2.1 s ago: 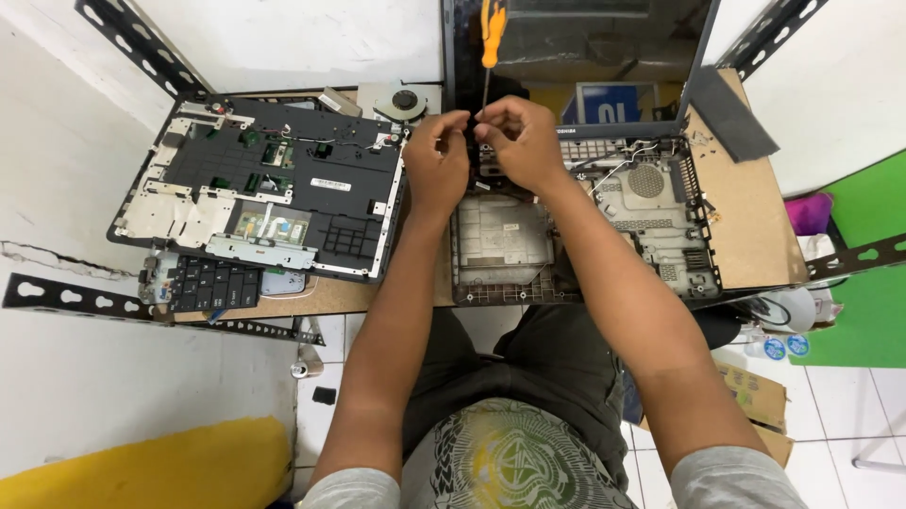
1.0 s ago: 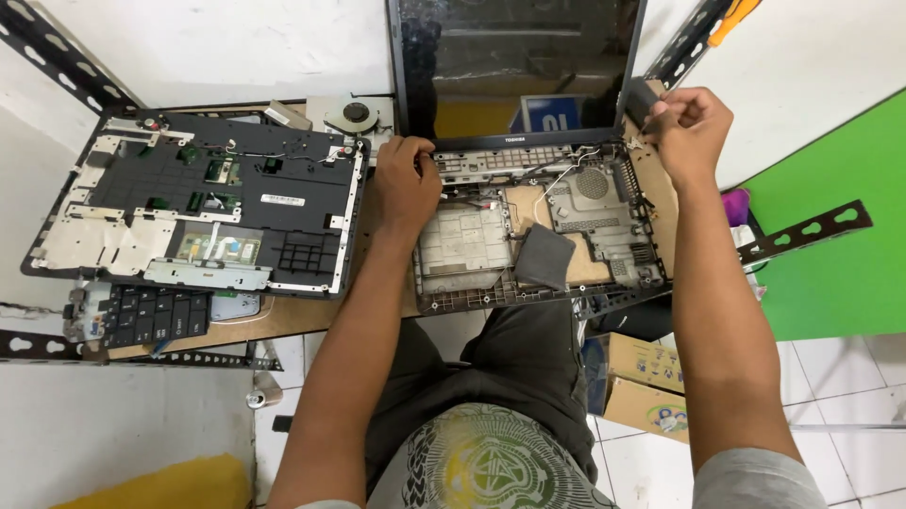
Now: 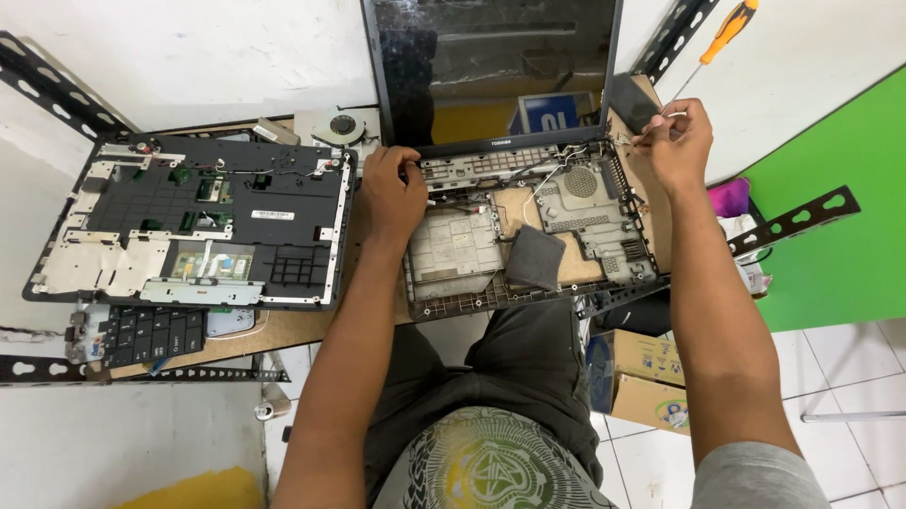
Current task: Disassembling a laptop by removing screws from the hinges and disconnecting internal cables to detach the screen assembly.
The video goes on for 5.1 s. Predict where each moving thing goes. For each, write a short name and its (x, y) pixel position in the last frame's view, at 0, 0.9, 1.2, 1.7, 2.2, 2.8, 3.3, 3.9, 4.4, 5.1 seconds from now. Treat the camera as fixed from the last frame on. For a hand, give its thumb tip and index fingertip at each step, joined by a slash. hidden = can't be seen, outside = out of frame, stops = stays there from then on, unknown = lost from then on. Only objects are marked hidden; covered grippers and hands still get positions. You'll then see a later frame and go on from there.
orange-handled screwdriver: (704, 61) (676, 110) (650, 135) (635, 132) hidden hidden hidden hidden hidden hidden
Toshiba laptop screen assembly: (495, 64) (495, 64) (495, 64) (495, 64) (497, 63) (497, 59) (513, 55) (517, 53) (526, 53) (525, 57)
left hand: (405, 162)/(418, 162) (405, 164)/(418, 163) (404, 165)/(418, 164) (402, 161)/(414, 161) (415, 157)/(382, 120) (419, 153)/(385, 117) (417, 153)/(374, 113) (408, 153)/(374, 110) (390, 146)/(380, 109) (393, 153)/(377, 108)
right hand: (659, 114)/(660, 112) (672, 167)/(666, 161) (666, 189)/(656, 178) (632, 139)/(643, 135) (617, 83)/(613, 69) (608, 90)/(614, 62) (631, 84)/(644, 62) (639, 72)/(655, 56) (637, 80)/(648, 61) (640, 73)/(635, 66)

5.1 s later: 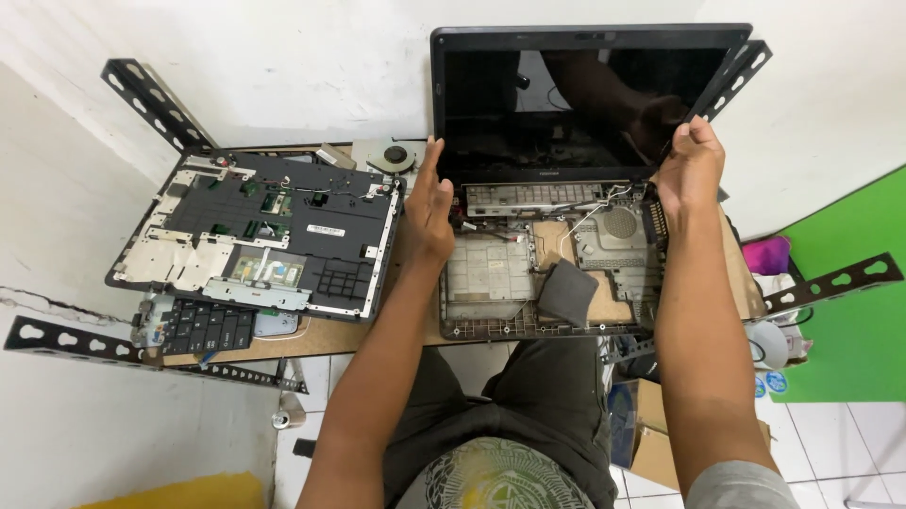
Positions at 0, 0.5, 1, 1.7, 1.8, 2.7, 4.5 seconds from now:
Toshiba laptop screen assembly: (573, 105) (575, 105) (578, 103) (582, 94) (587, 93) (580, 97) (662, 71)
left hand: (446, 181)/(435, 141) (443, 174)/(428, 140) (443, 172)/(432, 141) (452, 181)/(439, 150) (454, 184)/(438, 152) (469, 187)/(436, 150) (528, 254)/(466, 192)
right hand: (681, 126)/(677, 119) (685, 127)/(684, 119) (674, 138)/(684, 133) (677, 134)/(695, 133) (678, 131)/(694, 129) (689, 132)/(708, 120) (874, 51)/outside

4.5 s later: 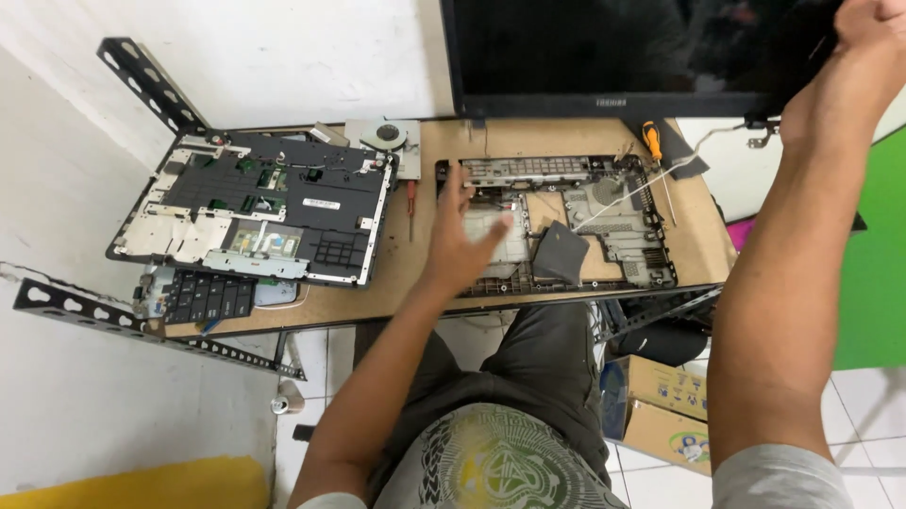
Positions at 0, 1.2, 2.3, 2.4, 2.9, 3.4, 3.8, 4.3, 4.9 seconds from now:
Toshiba laptop screen assembly: (637, 40) hidden (566, 93) (563, 95) (559, 105) (563, 115) (562, 165) (550, 181) (541, 189)
dark grey square sponge pad: (561, 253) (572, 250) (545, 240) (544, 239) (559, 275) (524, 323) (519, 329) (485, 301) (446, 309)
laptop bottom chassis: (552, 225) (552, 225) (552, 225) (552, 225) (552, 225) (552, 225) (561, 255) (552, 252) hidden
left hand: (513, 214)/(454, 160) (563, 256)/(552, 238) (556, 239)/(542, 220) (553, 235)/(547, 229) (571, 237)/(574, 246) (557, 288)/(561, 296) (538, 307)/(544, 281) (501, 262)/(487, 243) (459, 265)/(453, 262)

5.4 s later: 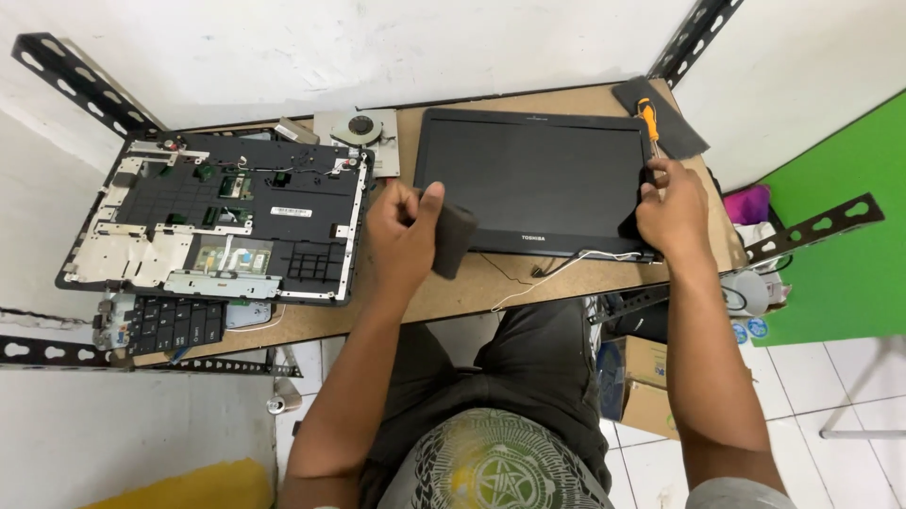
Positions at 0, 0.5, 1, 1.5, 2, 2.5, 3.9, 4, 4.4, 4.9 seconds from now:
dark grey square sponge pad: (449, 236) (464, 153) (492, 154) (536, 175) (696, 174) (550, 210) (516, 231) (478, 235) (434, 201) (439, 198)
left hand: (435, 183)/(413, 220) (447, 166)/(440, 132) (482, 173)/(475, 138) (482, 190)/(481, 154) (438, 193)/(442, 181) (472, 274)/(429, 199) (460, 251)/(418, 205) (458, 252)/(415, 203) (460, 251)/(400, 193) (456, 250)/(410, 200)
right hand: (648, 185)/(653, 163) (646, 196)/(654, 178) (603, 181)/(619, 140) (536, 183)/(524, 154) (681, 179)/(669, 165) (552, 230)/(544, 189) (515, 246)/(517, 227) (483, 249)/(484, 231) (432, 213)/(438, 196) (432, 216)/(435, 199)

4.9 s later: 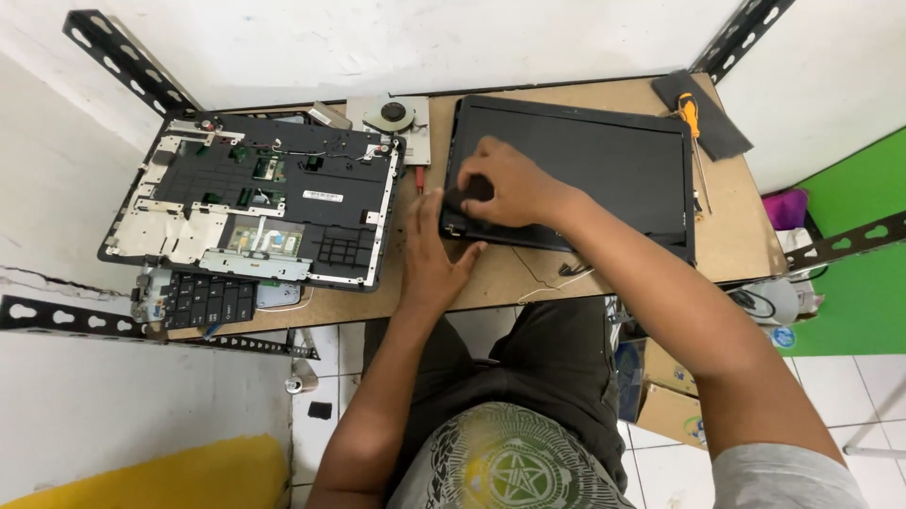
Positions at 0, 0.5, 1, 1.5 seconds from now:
dark grey square sponge pad: (471, 191) (548, 178) (528, 214) (537, 97)
left hand: (486, 245)/(443, 192) (479, 239)/(465, 228) stops
right hand: (464, 209)/(468, 192) (545, 189)/(539, 163) (524, 225)/(509, 198) (539, 107)/(539, 92)

